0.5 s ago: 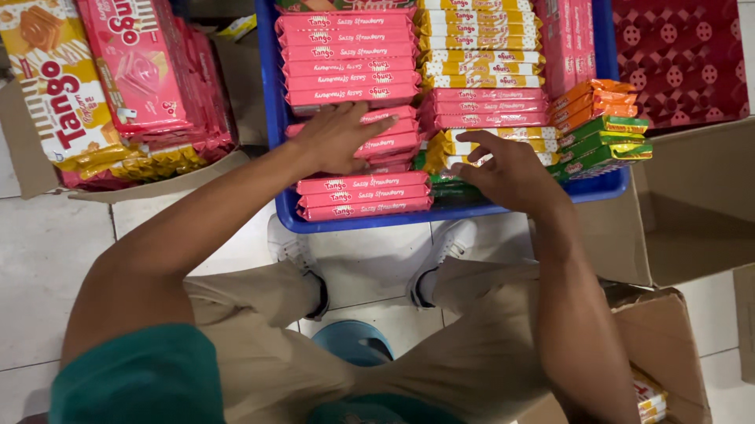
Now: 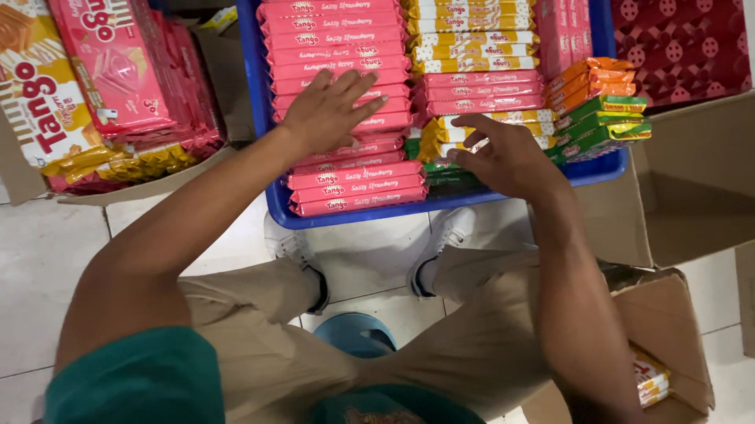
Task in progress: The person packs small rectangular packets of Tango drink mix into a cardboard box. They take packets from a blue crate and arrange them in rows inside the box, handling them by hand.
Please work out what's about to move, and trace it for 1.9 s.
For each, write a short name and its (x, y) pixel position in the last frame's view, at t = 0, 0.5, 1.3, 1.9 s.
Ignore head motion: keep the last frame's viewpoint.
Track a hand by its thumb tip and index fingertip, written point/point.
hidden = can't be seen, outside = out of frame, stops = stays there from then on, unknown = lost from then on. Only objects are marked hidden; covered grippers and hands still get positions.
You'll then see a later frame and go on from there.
bunch of pink Tango strawberry packets: (357, 188) (354, 176) (343, 152) (345, 158)
left hand: (354, 147)/(382, 97) (380, 204)/(408, 166) (351, 180)/(391, 145) (469, 220)/(496, 206)
right hand: (452, 157)/(454, 125) (455, 153)/(454, 118) (460, 151)/(458, 115) (585, 190)/(587, 158)

